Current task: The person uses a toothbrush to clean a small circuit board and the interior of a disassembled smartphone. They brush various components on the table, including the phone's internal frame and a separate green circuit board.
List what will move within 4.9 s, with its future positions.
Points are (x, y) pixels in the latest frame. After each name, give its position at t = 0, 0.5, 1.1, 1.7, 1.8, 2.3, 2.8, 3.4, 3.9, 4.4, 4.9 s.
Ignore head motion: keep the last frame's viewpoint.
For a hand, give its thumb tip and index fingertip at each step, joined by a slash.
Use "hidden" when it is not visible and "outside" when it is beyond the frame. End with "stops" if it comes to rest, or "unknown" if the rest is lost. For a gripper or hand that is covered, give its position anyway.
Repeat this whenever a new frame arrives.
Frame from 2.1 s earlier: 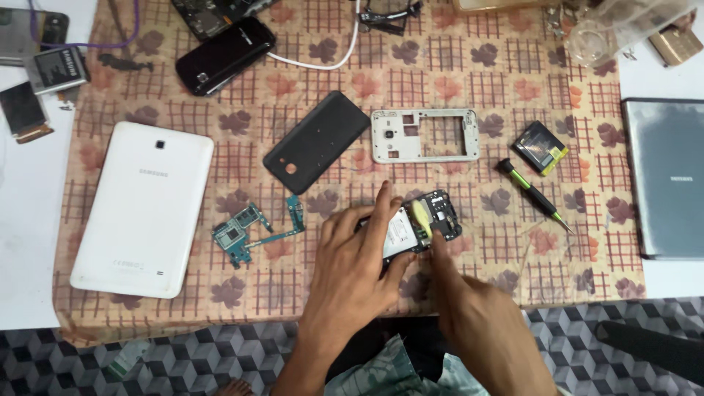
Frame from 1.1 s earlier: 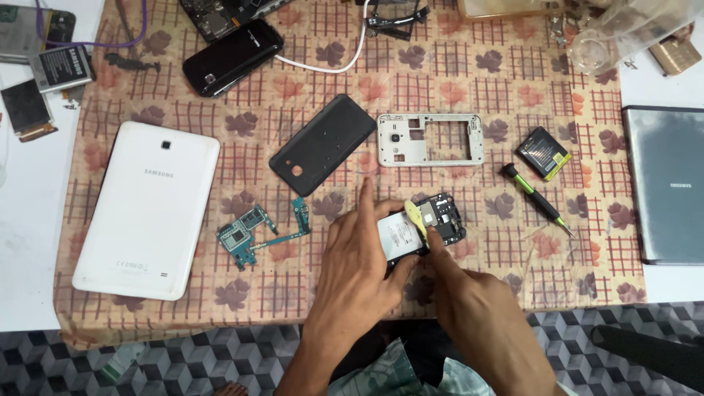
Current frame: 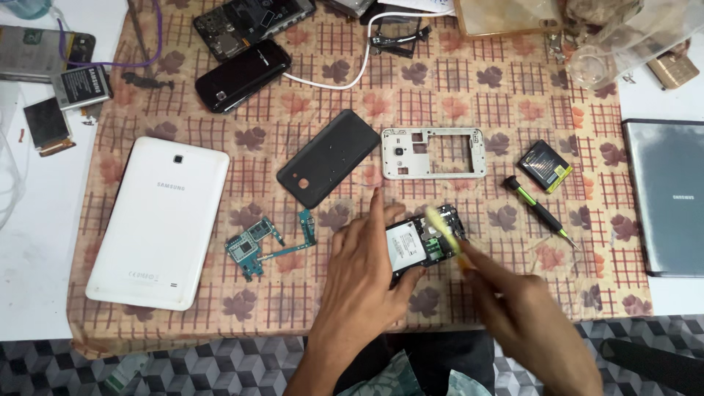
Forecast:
yellow toothbrush: (454, 245) (463, 254) (448, 266) (447, 267) (462, 255) (452, 241) (462, 242) (440, 264) (446, 262) (444, 254) (444, 255)
left hand: (418, 274)/(375, 190) (422, 276)/(398, 205) (419, 276)/(397, 205) (415, 274)/(396, 205) (415, 273)/(396, 206) (420, 272)/(403, 208) (417, 272)/(400, 208) (417, 273)/(399, 206) (422, 275)/(404, 220) (430, 280)/(409, 223) (427, 278)/(403, 224)
right hand: (472, 286)/(463, 252) (475, 291)/(466, 254) (472, 305)/(460, 266) (466, 309)/(457, 266) (480, 300)/(472, 260) (466, 289)/(462, 247) (469, 288)/(465, 248) (463, 300)/(454, 257) (466, 308)/(455, 261) (475, 308)/(443, 248) (478, 303)/(437, 258)

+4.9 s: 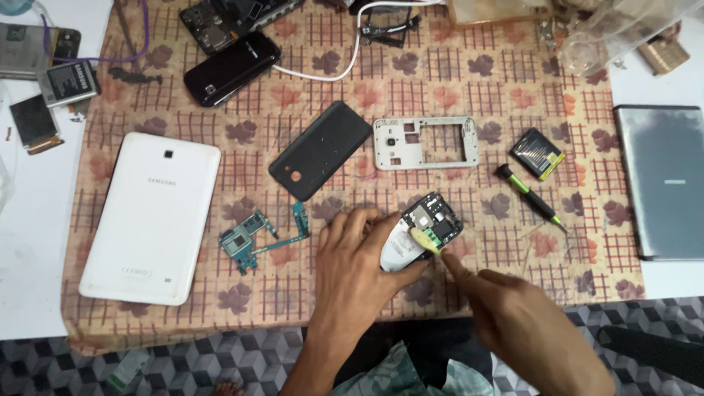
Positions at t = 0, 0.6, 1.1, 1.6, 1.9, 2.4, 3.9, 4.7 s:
yellow toothbrush: (435, 249) (437, 244) (437, 243) (433, 243) (435, 242) (434, 216) (467, 245) (431, 257)
opened black smartphone body with white label: (411, 238) (413, 240) (411, 241) (410, 241) (408, 241) (417, 242) (457, 274) (413, 255)
left hand: (419, 272)/(393, 219) (420, 270)/(392, 219) (420, 271)/(390, 218) (418, 272)/(389, 220) (418, 270)/(394, 222) (416, 272)/(391, 221) (389, 292)/(390, 235) (396, 294)/(366, 223)
right hand: (470, 295)/(428, 252) (466, 296)/(444, 254) (465, 293)/(439, 243) (459, 292)/(437, 249) (456, 284)/(434, 238) (460, 268)/(447, 223) (485, 297)/(477, 249) (457, 307)/(432, 256)

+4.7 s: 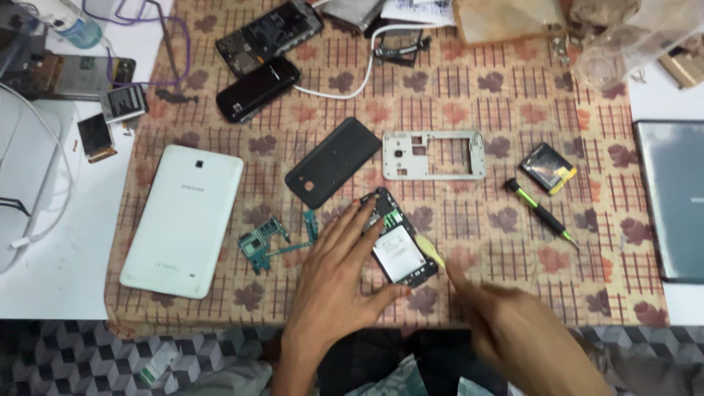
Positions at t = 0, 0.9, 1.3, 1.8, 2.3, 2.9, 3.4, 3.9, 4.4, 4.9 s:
yellow toothbrush: (438, 259) (430, 247) (439, 255) (447, 270) (480, 261) (538, 243) (541, 269) (461, 266) (489, 242) (377, 243)
opened black smartphone body with white label: (394, 240) (387, 223) (392, 226) (383, 223) (401, 228) (491, 291) (491, 291) (452, 235) (476, 177) (476, 177)
silver-white phone mid-frame: (433, 155) (433, 155) (433, 155) (433, 155) (433, 155) (433, 155) (415, 142) (371, 195) (397, 239) (397, 239)
left hand: (402, 292)/(376, 224) (378, 282)/(377, 221) (381, 280)/(379, 221) (387, 276)/(378, 220) (396, 284)/(378, 233) (432, 229)/(420, 169) (399, 135)/(401, 144) (343, 175)/(352, 173) (398, 289)/(357, 201) (370, 283)/(304, 189)
right hand: (462, 309)/(439, 258) (475, 313)/(459, 258) (483, 324)/(460, 265) (473, 336)/(456, 287) (494, 315)/(486, 272) (564, 265)/(566, 245) (544, 262)/(555, 251) (453, 280)/(478, 235) (498, 248)/(505, 223) (406, 298)/(389, 250)

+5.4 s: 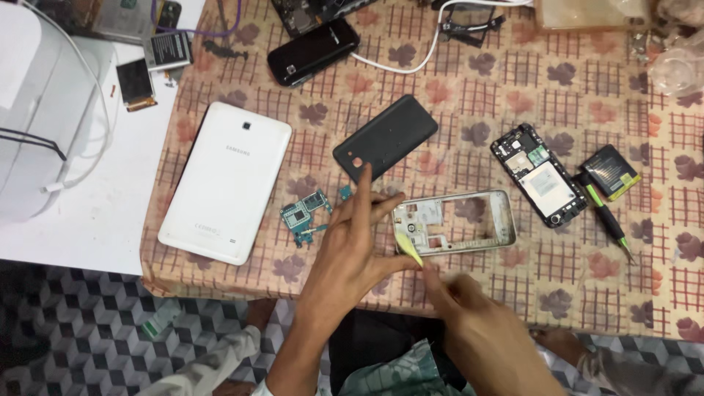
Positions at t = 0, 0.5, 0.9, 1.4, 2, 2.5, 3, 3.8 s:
yellow toothbrush: (416, 256) (442, 259) (453, 256) (498, 255) (611, 210) (584, 178) (583, 191) (509, 304)
opened black smartphone body with white label: (538, 175) (538, 175) (538, 175) (538, 175) (538, 175) (532, 179) (517, 202) (476, 246)
silver-white phone mid-frame: (453, 223) (456, 226) (455, 230) (450, 229) (446, 225) (452, 236) (458, 233) (470, 193)
left hand: (418, 268)/(361, 165) (420, 266)/(378, 167) (424, 262)/(385, 169) (429, 263)/(391, 167) (431, 263)/(401, 174) (432, 271)/(410, 185) (433, 271)/(412, 184) (433, 195)/(438, 175)
right hand: (464, 314)/(434, 262) (499, 296)/(458, 267) (495, 279)/(453, 262) (537, 295)/(503, 266) (598, 222)/(608, 205) (542, 222)/(578, 189) (556, 234)/(548, 221) (520, 294)/(509, 265)

